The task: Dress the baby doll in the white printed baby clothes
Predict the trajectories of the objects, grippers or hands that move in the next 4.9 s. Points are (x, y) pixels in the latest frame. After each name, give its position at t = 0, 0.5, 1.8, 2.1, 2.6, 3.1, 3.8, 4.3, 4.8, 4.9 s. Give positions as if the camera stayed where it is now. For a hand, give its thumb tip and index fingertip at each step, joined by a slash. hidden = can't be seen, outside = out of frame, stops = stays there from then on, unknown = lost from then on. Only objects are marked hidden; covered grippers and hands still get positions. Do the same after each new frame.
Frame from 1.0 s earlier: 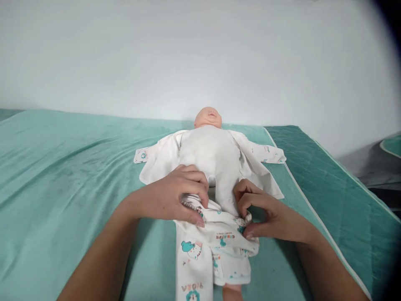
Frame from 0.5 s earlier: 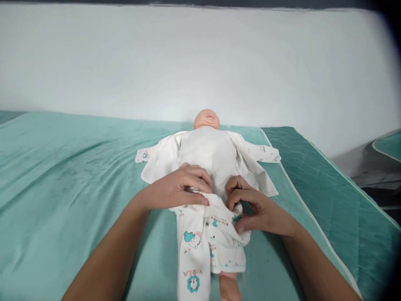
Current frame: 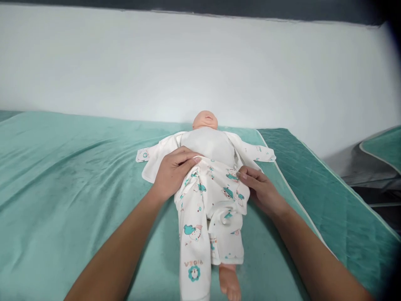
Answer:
white printed baby pants: (208, 207) (206, 206) (208, 206) (214, 205) (210, 206) (209, 205) (206, 198) stops
left hand: (200, 157)/(205, 159) (182, 148)/(182, 148) (190, 170)/(191, 163) (189, 167)/(194, 156) (189, 152)/(191, 149) (196, 152)/(189, 153) (186, 141)/(181, 146) (181, 156)/(182, 151) (181, 158)/(185, 160) (182, 157)/(187, 157)
right hand: (239, 173)/(244, 183) (234, 163)/(239, 169) (228, 168)/(231, 163) (232, 161)/(232, 157) (232, 155)/(231, 152) (220, 159)/(227, 156) (224, 143)/(226, 147) (228, 155)/(229, 153) (224, 155)/(224, 152) (223, 153)/(224, 151)

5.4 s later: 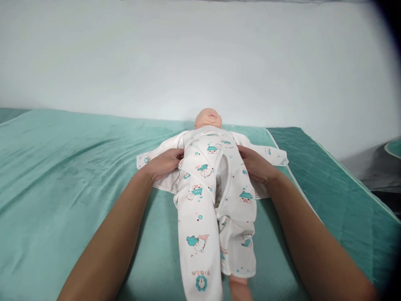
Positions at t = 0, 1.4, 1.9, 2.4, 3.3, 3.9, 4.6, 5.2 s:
white printed baby pants: (212, 203) (209, 200) (209, 197) (212, 193) (213, 210) (210, 218) (212, 238) (209, 246)
baby doll: (212, 164) (212, 161) (212, 159) (213, 160) (212, 174) stops
left hand: (189, 167)/(196, 163) (197, 156)/(197, 148) (196, 155)/(195, 147) (196, 157)/(197, 149) (192, 231)/(183, 236) (165, 220)/(155, 243) (169, 216)/(159, 238) (169, 216)/(160, 238)
right hand: (230, 165)/(224, 152) (231, 154)/(225, 155) (232, 152)/(226, 155) (233, 155)/(230, 146) (223, 292)/(215, 289) outside outside outside

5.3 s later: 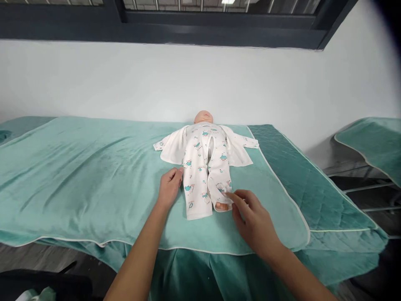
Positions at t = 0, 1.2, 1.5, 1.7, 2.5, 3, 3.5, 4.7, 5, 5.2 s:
white printed baby pants: (206, 169) (209, 170) (210, 168) (205, 169) (208, 179) stops
white printed baby shirt: (206, 143) (206, 143) (206, 143) (206, 143) (205, 149) (206, 149) (205, 148) (205, 159) stops
left hand: (182, 169)/(177, 182) (200, 166)/(202, 154) (202, 165)/(202, 153) (196, 162)/(196, 157) (170, 160)/(168, 159) (186, 142)/(186, 143) (205, 159)/(206, 162) (205, 120)/(205, 122) stops
right hand: (235, 205)/(226, 195) (221, 166)/(217, 163) (216, 169)/(210, 161) (214, 170)/(212, 167) (245, 161)/(242, 159) (233, 153)/(238, 154) (222, 149)/(220, 143) (208, 120)/(206, 123) (205, 122)/(205, 124) (203, 126)/(205, 124)

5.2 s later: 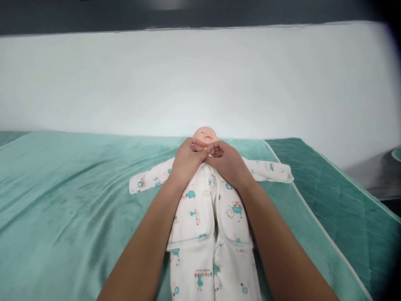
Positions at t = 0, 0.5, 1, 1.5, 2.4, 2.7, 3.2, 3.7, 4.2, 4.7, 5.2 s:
left hand: (211, 150)/(205, 146) (207, 157)/(207, 148) (202, 160)/(210, 150) (202, 157)/(209, 150) (216, 169)/(215, 171) (212, 172)/(214, 172) (214, 173)/(209, 172) (211, 179)/(208, 177) (214, 201)/(208, 206) (215, 200)/(210, 209) (216, 202)/(210, 212)
right hand: (206, 157)/(208, 152) (205, 162)/(207, 150) (210, 164)/(209, 160) (210, 163)/(207, 159) (222, 171)/(222, 179) (218, 173)/(215, 175) (213, 180)/(210, 172) (219, 199)/(220, 191) (219, 202)/(232, 217) (220, 194)/(223, 210) (218, 194)/(217, 197)

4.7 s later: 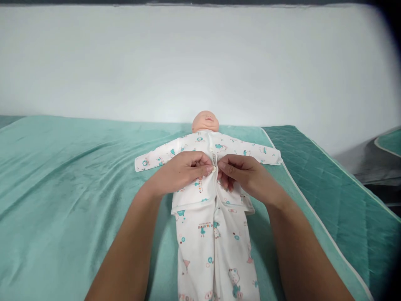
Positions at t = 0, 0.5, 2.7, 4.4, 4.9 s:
white printed baby shirt: (211, 171) (216, 169) (191, 272) stops
left hand: (214, 167)/(209, 176) (215, 170)/(209, 179) outside unknown
right hand: (218, 162)/(221, 177) (217, 163)/(215, 167) (268, 277)/(261, 253) outside unknown

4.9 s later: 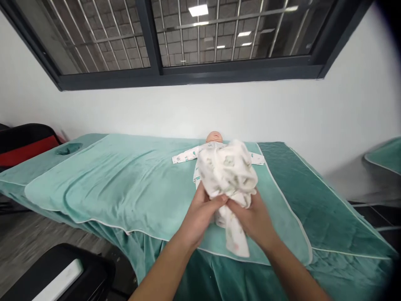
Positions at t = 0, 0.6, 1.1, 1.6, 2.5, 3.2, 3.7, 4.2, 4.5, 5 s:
white printed baby shirt: (200, 154) (200, 154) (215, 146) stops
crumpled cream floral garment: (227, 180) (293, 191) (283, 183) stops
left hand: (222, 194)/(217, 176) (201, 167)/(203, 164) (213, 141)/(216, 140) (213, 141)/(215, 140) (211, 142)/(217, 141) (212, 143)/(217, 142) (212, 143)/(217, 143) (212, 147)/(215, 148) (214, 147)/(215, 149) (214, 148)/(215, 151)
right hand: (226, 196)/(232, 175) (286, 204)/(294, 186) (222, 142)/(220, 140) (219, 143)/(215, 143) (219, 143)/(216, 139) (219, 143)/(215, 140) (219, 143)/(214, 140) (219, 146)/(217, 145) (218, 149)/(217, 149) (217, 150)/(216, 151)

